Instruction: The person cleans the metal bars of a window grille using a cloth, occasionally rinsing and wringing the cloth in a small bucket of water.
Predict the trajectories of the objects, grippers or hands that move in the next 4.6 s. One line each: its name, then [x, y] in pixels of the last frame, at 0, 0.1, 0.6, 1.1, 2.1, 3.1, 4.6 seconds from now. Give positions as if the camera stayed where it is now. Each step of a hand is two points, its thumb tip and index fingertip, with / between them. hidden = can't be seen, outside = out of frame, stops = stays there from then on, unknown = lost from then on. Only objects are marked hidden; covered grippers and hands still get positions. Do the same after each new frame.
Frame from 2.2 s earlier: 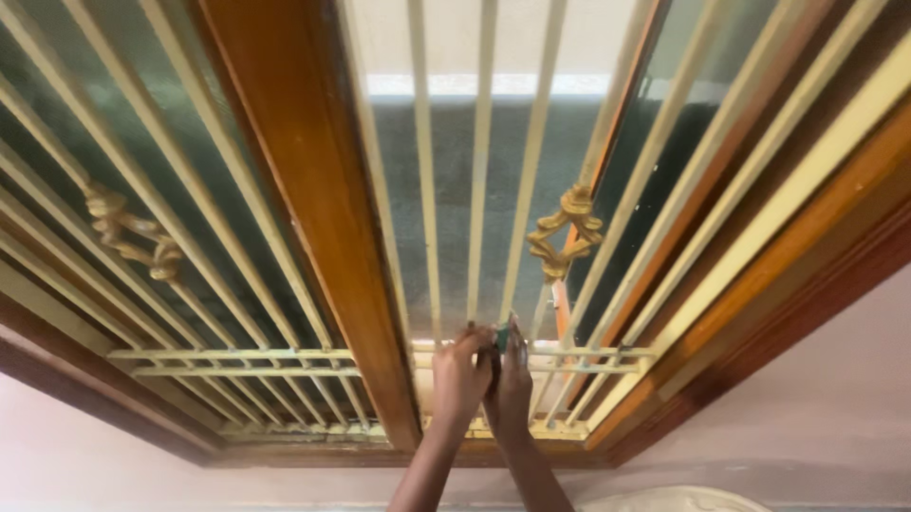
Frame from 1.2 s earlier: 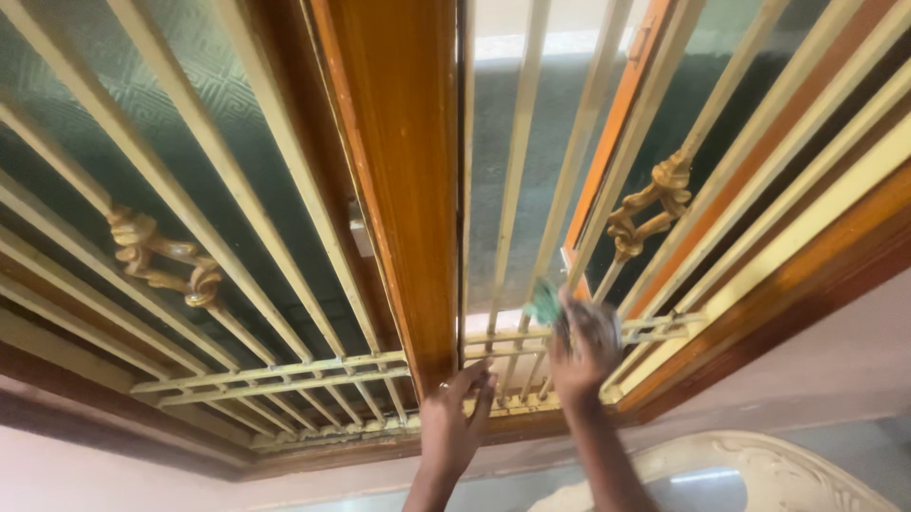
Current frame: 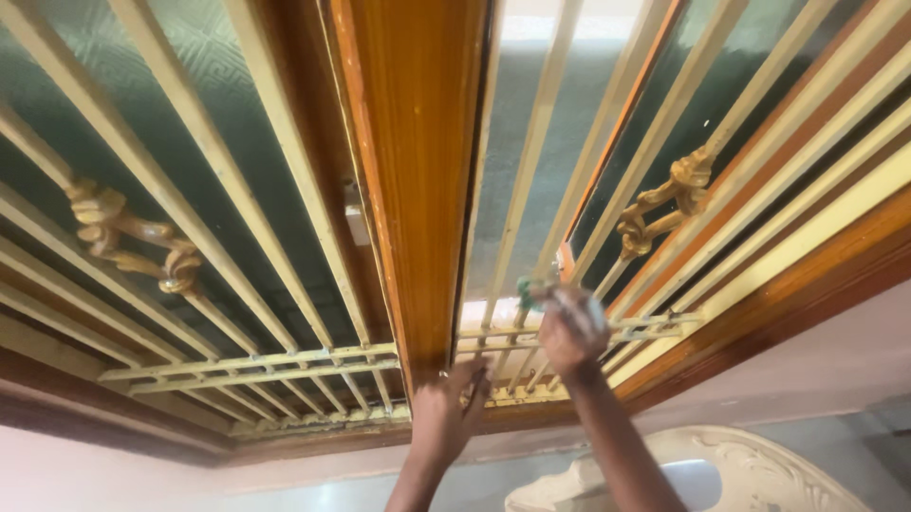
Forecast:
small green and white cloth: [537, 296] [528, 313] [529, 315] [532, 308] [533, 307] [537, 320] [543, 312]
left hand: [485, 375]/[484, 360] [483, 365]/[481, 350] [491, 357]/[487, 342] [490, 357]/[485, 341] [426, 377]/[424, 357] [519, 331]/[516, 315] [523, 319]/[522, 321]
right hand: [549, 286]/[545, 291] [537, 327]/[535, 321] [535, 317]/[533, 312] [540, 310]/[538, 306] [546, 309]/[541, 312] [554, 287]/[563, 262] [555, 310]/[551, 304]

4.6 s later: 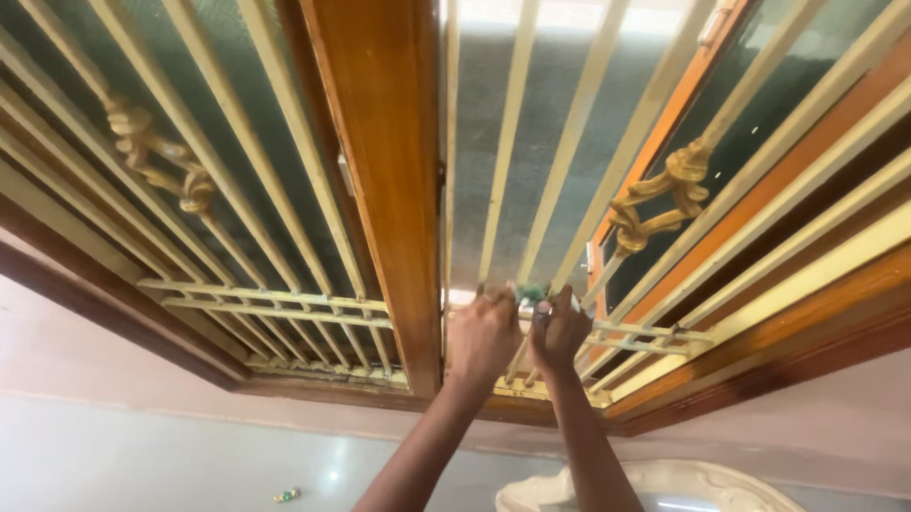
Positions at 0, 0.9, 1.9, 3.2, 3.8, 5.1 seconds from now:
small green and white cloth: [532, 296] [469, 310] [495, 240] [488, 230] [487, 222] [447, 302]
left hand: [509, 299]/[509, 301] [452, 315]/[450, 303] [402, 318]/[388, 282] [417, 329]/[416, 295] [403, 333]/[402, 300] [407, 313]/[413, 295]
right hand: [543, 295]/[545, 291] [475, 316]/[482, 293] [492, 245]/[496, 241] [490, 234]/[491, 231] [480, 225]/[472, 223] [425, 319]/[447, 289]

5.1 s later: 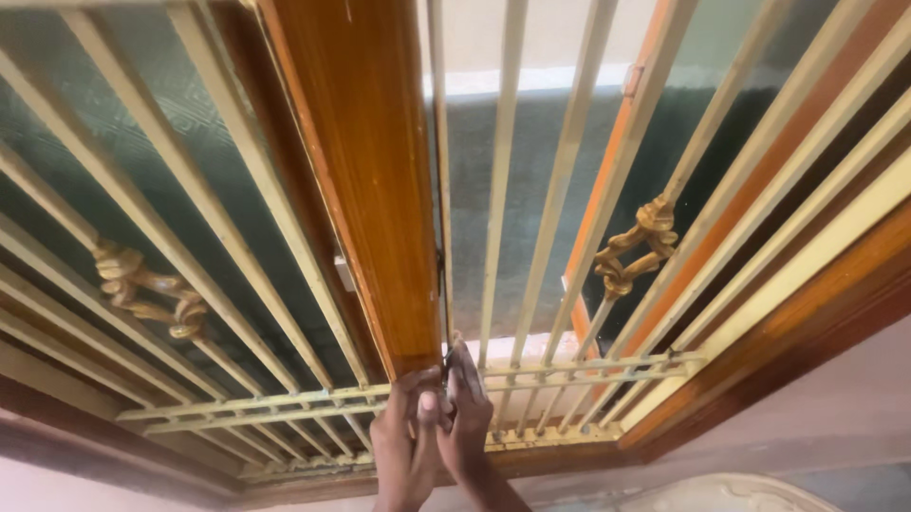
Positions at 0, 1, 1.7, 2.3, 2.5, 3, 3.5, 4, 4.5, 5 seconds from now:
small green and white cloth: [455, 368] [569, 400] [669, 385] [661, 380] [605, 399] [633, 378] [613, 386] [608, 379] [586, 389] [572, 391]
left hand: [426, 392]/[427, 371] [498, 399]/[495, 389] [545, 408]/[545, 405] [566, 406]/[566, 406] [550, 403]/[550, 399] [513, 406]/[514, 405] [529, 409]/[525, 410] [519, 413]/[519, 412] [535, 413]/[533, 416] [505, 402]/[504, 405]
right hand: [438, 390]/[453, 355] [551, 403]/[547, 388] [666, 390]/[667, 367] [660, 396]/[653, 363] [609, 408]/[616, 374] [635, 389]/[634, 363] [618, 390]/[612, 369] [616, 388]/[615, 371] [588, 381]/[588, 371] [576, 382]/[578, 377]

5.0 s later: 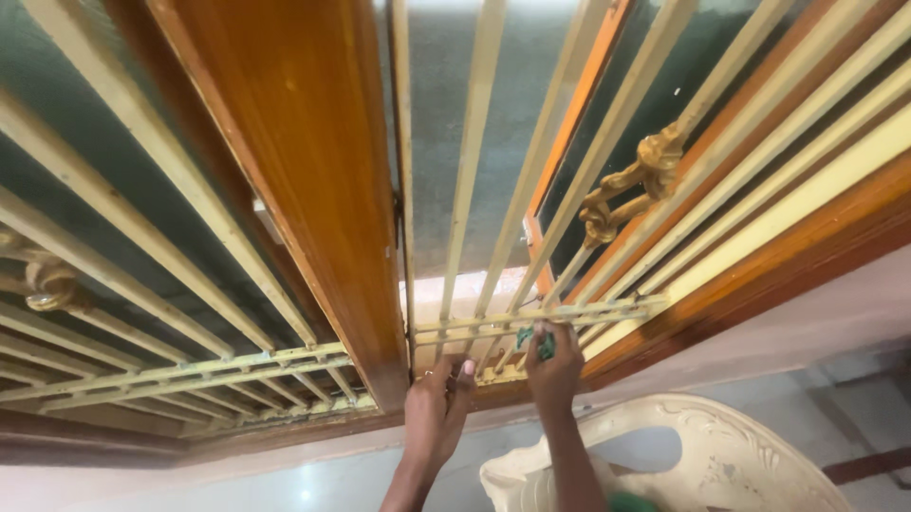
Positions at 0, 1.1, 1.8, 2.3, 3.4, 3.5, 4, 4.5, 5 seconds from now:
small green and white cloth: [537, 341] [501, 339] [504, 343] [504, 354] [514, 333] [514, 334] [513, 346] [528, 321] [550, 291]
left hand: [470, 364]/[468, 364] [459, 361]/[455, 361] [449, 368]/[446, 365] [479, 368]/[476, 370] [477, 396]/[471, 394] [464, 391]/[459, 388] [478, 389]/[470, 394] [424, 395]/[425, 387] [424, 397]/[422, 395]
right hand: [541, 332]/[543, 327] [497, 349]/[509, 327] [504, 351]/[512, 334] [508, 358]/[511, 347] [510, 340]/[508, 325] [513, 344]/[514, 324] [514, 358]/[515, 330] [521, 321]/[517, 314] [550, 297]/[550, 294]

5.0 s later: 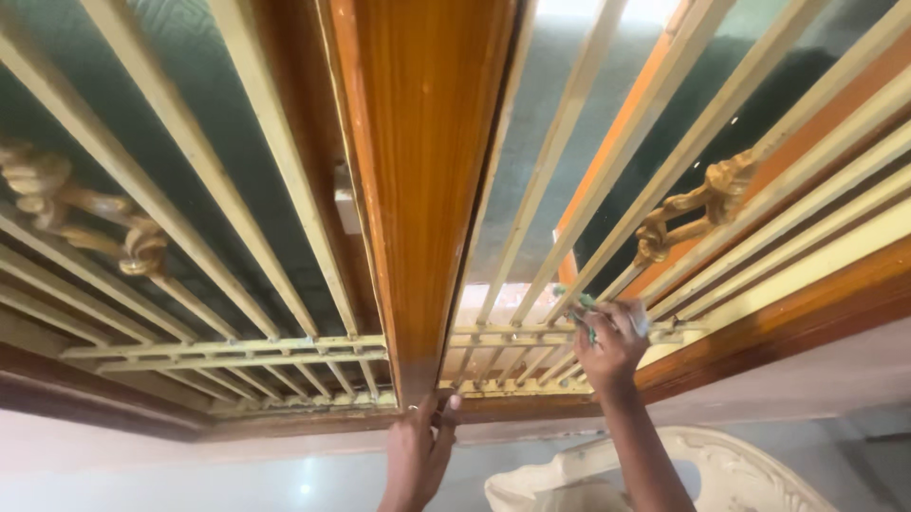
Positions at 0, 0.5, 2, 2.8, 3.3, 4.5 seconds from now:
small green and white cloth: [585, 311] [569, 330] [641, 278] [625, 287] [624, 265] [648, 283]
left hand: [454, 406]/[451, 404] [490, 395]/[483, 396] [578, 216]/[570, 224] [555, 257]/[554, 274] [552, 261]/[553, 267] [537, 282]/[542, 279]
right hand: [584, 318]/[585, 315] [560, 329]/[553, 320] [648, 284]/[650, 278] [608, 293]/[619, 301] [640, 278]/[643, 281] [669, 292]/[665, 287]

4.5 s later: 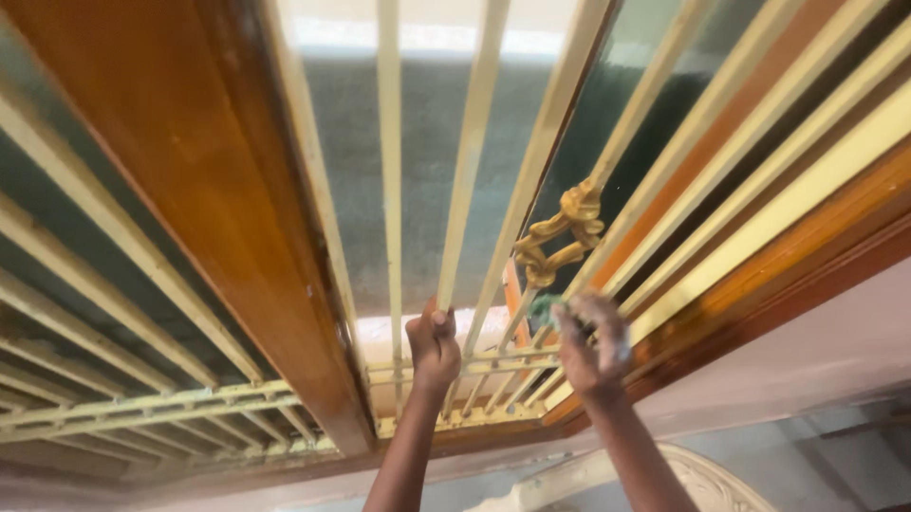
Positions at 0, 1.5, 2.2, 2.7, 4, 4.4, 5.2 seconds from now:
small green and white cloth: [549, 310] [554, 343] [547, 347] [560, 341] [557, 334] [594, 394] [536, 417]
left hand: [440, 315]/[455, 311] [443, 319]/[458, 317] [441, 314]/[454, 322] [439, 315]/[456, 310] [438, 314]/[447, 326] [437, 316]/[449, 318] [551, 432]/[530, 399]
right hand: [570, 318]/[564, 313] [555, 342]/[559, 338] [553, 348]/[560, 342] [562, 346]/[566, 338] [560, 338]/[565, 333] [612, 412]/[623, 388] [623, 343]/[643, 309]

